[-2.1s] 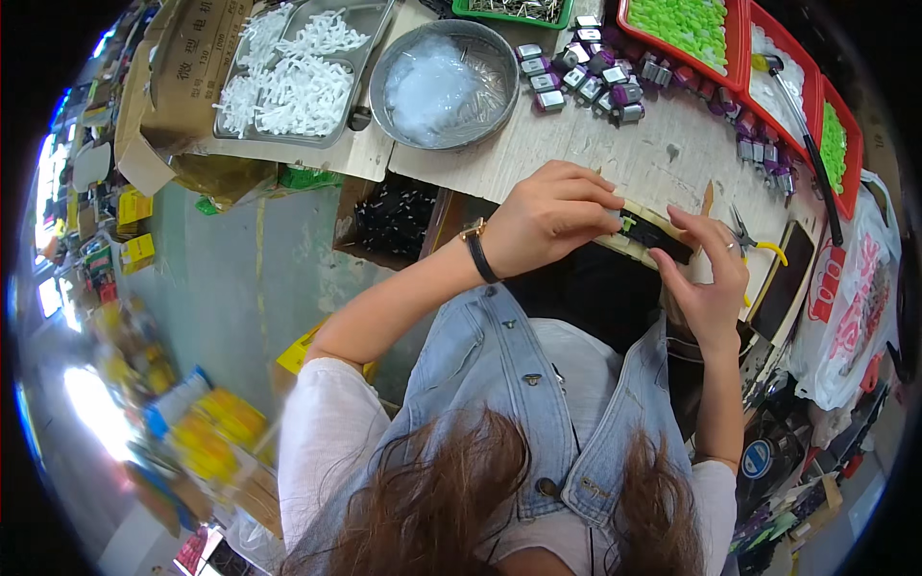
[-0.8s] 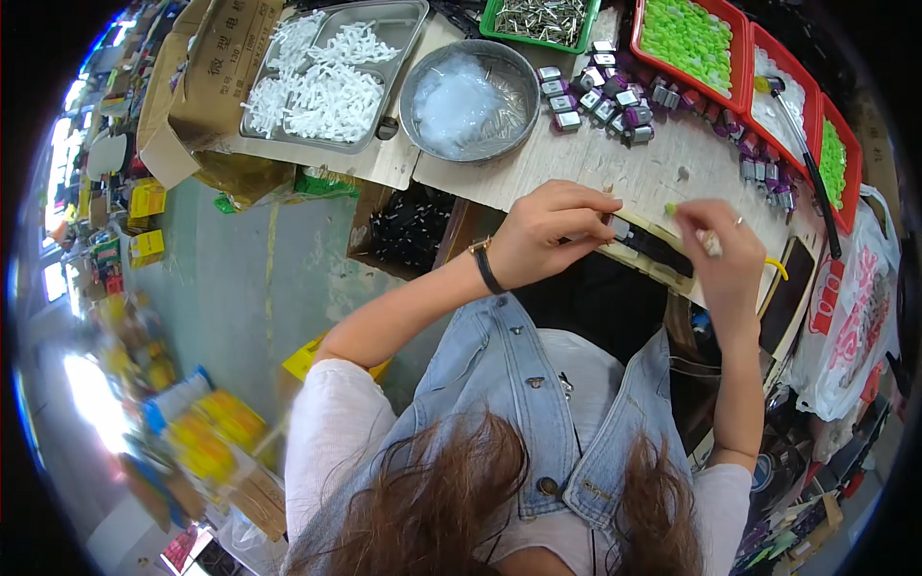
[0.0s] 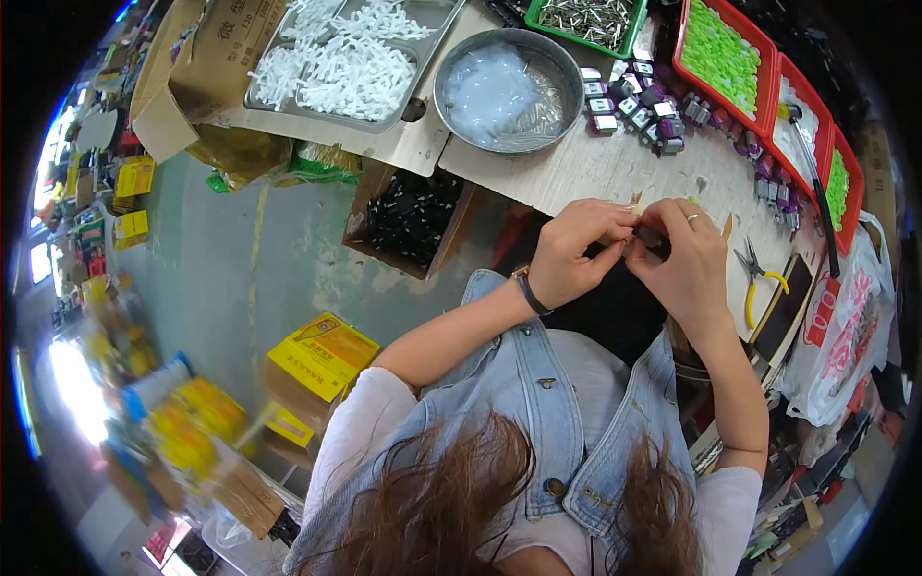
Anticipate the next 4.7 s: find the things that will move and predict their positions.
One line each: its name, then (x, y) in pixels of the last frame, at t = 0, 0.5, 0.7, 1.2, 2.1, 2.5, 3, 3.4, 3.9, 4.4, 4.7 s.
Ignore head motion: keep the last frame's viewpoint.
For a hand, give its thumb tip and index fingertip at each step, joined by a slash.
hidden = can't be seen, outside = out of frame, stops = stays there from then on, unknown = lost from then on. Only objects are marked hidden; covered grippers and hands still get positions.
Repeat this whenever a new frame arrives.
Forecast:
small silver motor with purple cap: (644, 235) (647, 235) (647, 237) (643, 231) (644, 238) (729, 201) stops
long black plastic housing: (674, 252) (674, 252) (674, 252) (674, 252) (674, 252) (674, 252) (674, 252) (674, 252) (680, 254) (631, 397) (620, 421)
left hand: (617, 239)/(622, 232) (619, 242)/(621, 235) (621, 243)/(623, 236) (620, 238)/(623, 233) (612, 246)/(618, 240) (619, 251)/(620, 242) (609, 256)/(612, 249) (610, 253)/(614, 245) (602, 251)/(606, 245) (592, 252)/(599, 244) (599, 275)/(607, 267)
right hand: (643, 240)/(654, 222) (647, 241)/(656, 222) (664, 256)/(670, 237) (672, 250)/(661, 227) (652, 251)/(653, 219) (732, 213)/(742, 195) (703, 195)/(704, 175) (705, 194)/(706, 176) (688, 263)/(693, 256) (671, 387)/(673, 383) (618, 422)/(617, 422)

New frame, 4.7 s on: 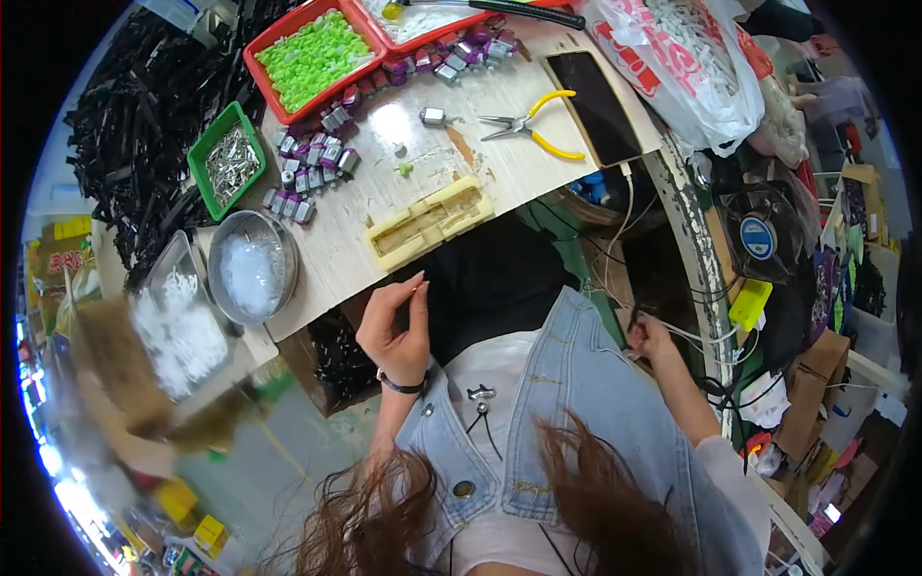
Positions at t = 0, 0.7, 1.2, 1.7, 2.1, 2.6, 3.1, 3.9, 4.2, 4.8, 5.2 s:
long black plastic housing: hidden hidden hidden (206, 84) (418, 197) (437, 215) (438, 217) (421, 222) stops
left hand: (418, 287)/(414, 278) (395, 279)/(385, 265) (346, 297)/(334, 286) (317, 288)/(306, 281) (414, 251)/(414, 230) (422, 257)/(417, 252) (426, 267)/(419, 255) (378, 269)/(393, 256) (370, 277)/(369, 249) (396, 281)/(388, 263) (392, 275)/(380, 256)
right hand: (640, 319)/(639, 321) (264, 47)/(247, 43) (232, 96)/(217, 110) (185, 136)/(185, 122) (444, 206)/(425, 168) (472, 211)/(446, 202) (474, 222)/(449, 209) (511, 199)/(493, 170) (498, 183)/(473, 151) (433, 137)/(416, 127) (426, 138)/(416, 134)

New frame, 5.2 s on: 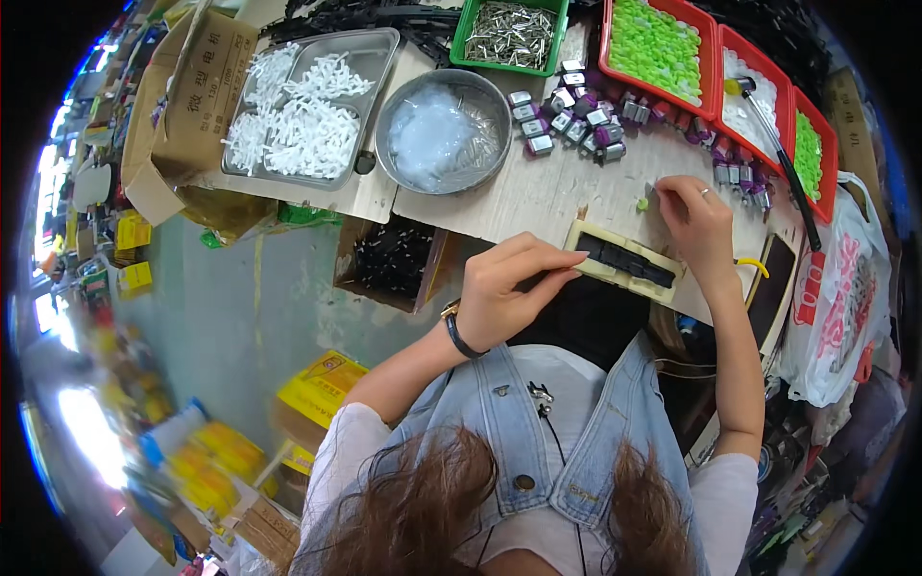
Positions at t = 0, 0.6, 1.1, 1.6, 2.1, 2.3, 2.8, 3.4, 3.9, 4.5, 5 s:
small silver motor with purple cap: hidden hidden hidden hidden hidden hidden (584, 154) (626, 245) (593, 246) stops
small silver motor with purple cap: (612, 151) (612, 151) (617, 154) hidden hidden hidden hidden (592, 158) stops
left hand: (565, 275)/(578, 256) (559, 273)/(573, 256) (564, 282)/(576, 264) (544, 261)/(552, 247) (522, 261)/(531, 247) (522, 268)/(529, 253) (536, 275)/(545, 261) (554, 286)/(563, 267) (541, 284)/(546, 267) stops
right hand: (665, 195)/(665, 185) (656, 214)/(655, 199) (630, 165)/(633, 144) (580, 173)/(594, 168) (580, 197)/(579, 188) (578, 187)/(578, 177) (573, 200)/(579, 185) (625, 255)/(635, 232) (622, 246)/(627, 221) (653, 211)/(652, 200) (663, 190)/(663, 181)

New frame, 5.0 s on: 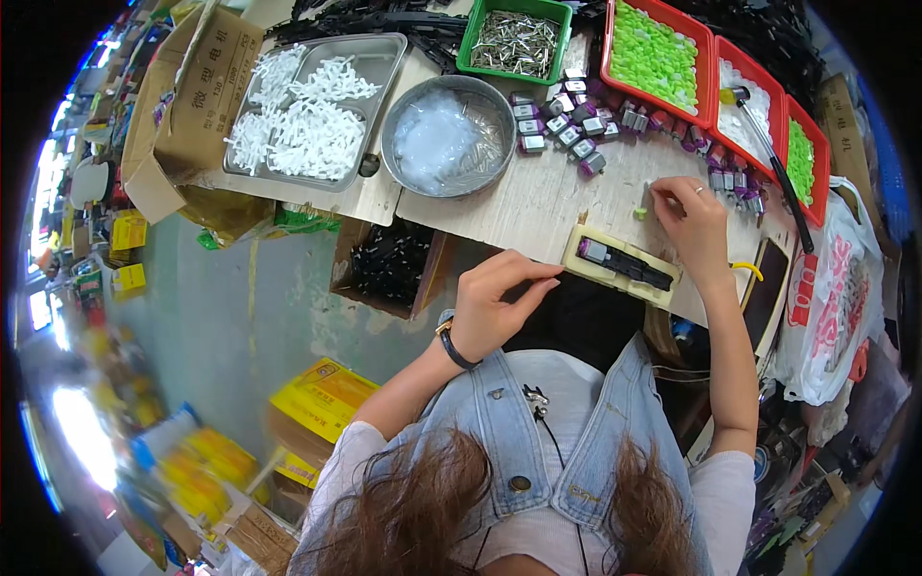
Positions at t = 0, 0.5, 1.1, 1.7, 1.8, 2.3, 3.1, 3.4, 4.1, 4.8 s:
small white plastic gear: (648, 187) (635, 264) (619, 299) (635, 312) (632, 294) (627, 292) (618, 289) (627, 269) (615, 262) hidden
left hand: (548, 285)/(554, 269) (574, 292)/(580, 277) (606, 287)/(610, 279) (620, 298)/(624, 294) (613, 295)/(616, 287) (612, 281)/(617, 268) (611, 309)/(603, 295) (586, 302)/(580, 290) (598, 289)/(604, 279) (595, 289)/(599, 278)
right hand: (660, 196)/(660, 187) (640, 267)/(643, 253) (628, 315)/(640, 306) (639, 329)/(650, 322) (640, 319)/(651, 309) (634, 303)/(644, 287) (623, 301)/(632, 288) (634, 281)/(640, 272) (628, 277)/(632, 267) (657, 267)/(660, 259)

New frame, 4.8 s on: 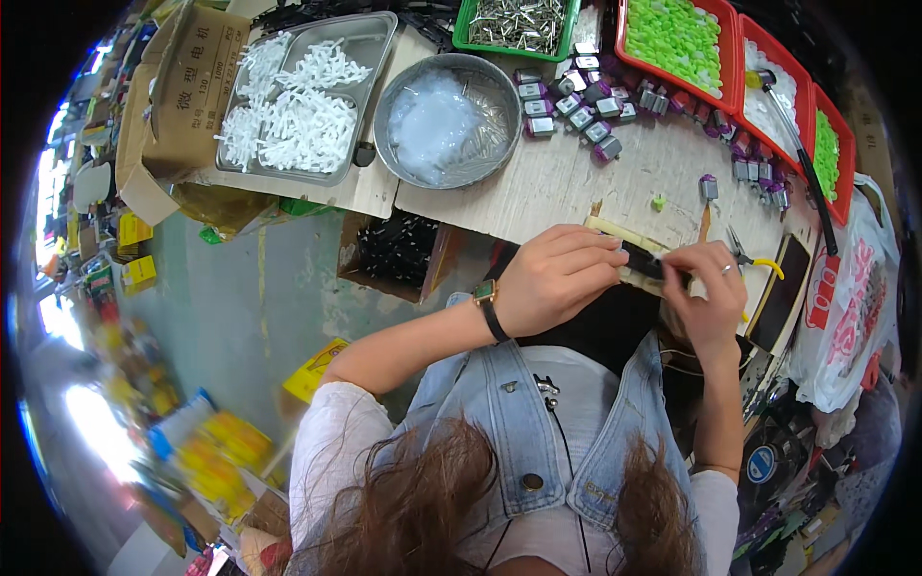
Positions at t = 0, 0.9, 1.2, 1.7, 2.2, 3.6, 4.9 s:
small green plastic gear: (657, 202) (641, 243) (635, 258) (629, 249) hidden (628, 253) (628, 253)
small white plastic gear: hidden (672, 212) (672, 212) (672, 212) hidden (651, 286) hidden
left hand: (608, 285)/(613, 274) (587, 299)/(597, 289) (582, 306)/(595, 294) (612, 288)/(619, 279) (611, 287)/(623, 278) (634, 311)/(631, 300) (614, 271)/(613, 272)
right hand: (675, 262)/(679, 255) (687, 222)/(690, 215) (650, 258)/(653, 251) (646, 259)/(651, 247) (683, 211)/(685, 203) (660, 296)/(667, 285) (630, 264)/(633, 250)

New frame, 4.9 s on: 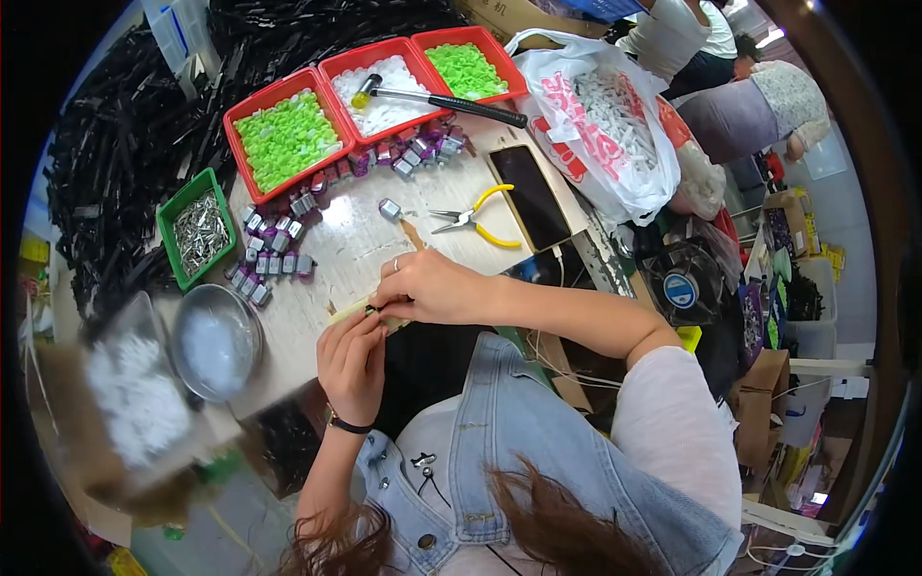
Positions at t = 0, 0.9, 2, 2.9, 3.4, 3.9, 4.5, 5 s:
small green plastic gear: hidden hidden hidden hidden (423, 234) (431, 304) (420, 342) (407, 335)
left hand: (381, 332)/(377, 334) (372, 338)/(371, 344) (381, 372)/(375, 355) (396, 375)/(385, 363) (421, 349)/(415, 339) (436, 321)/(432, 321) (428, 352)/(415, 323) (416, 352)/(391, 319)
right hand: (388, 316)/(380, 306) (377, 321)/(380, 311) (421, 153)/(424, 141) (474, 66)/(472, 59) (431, 198)/(428, 195) (448, 306)/(438, 293) (438, 336)/(426, 329) (422, 330)/(410, 326)

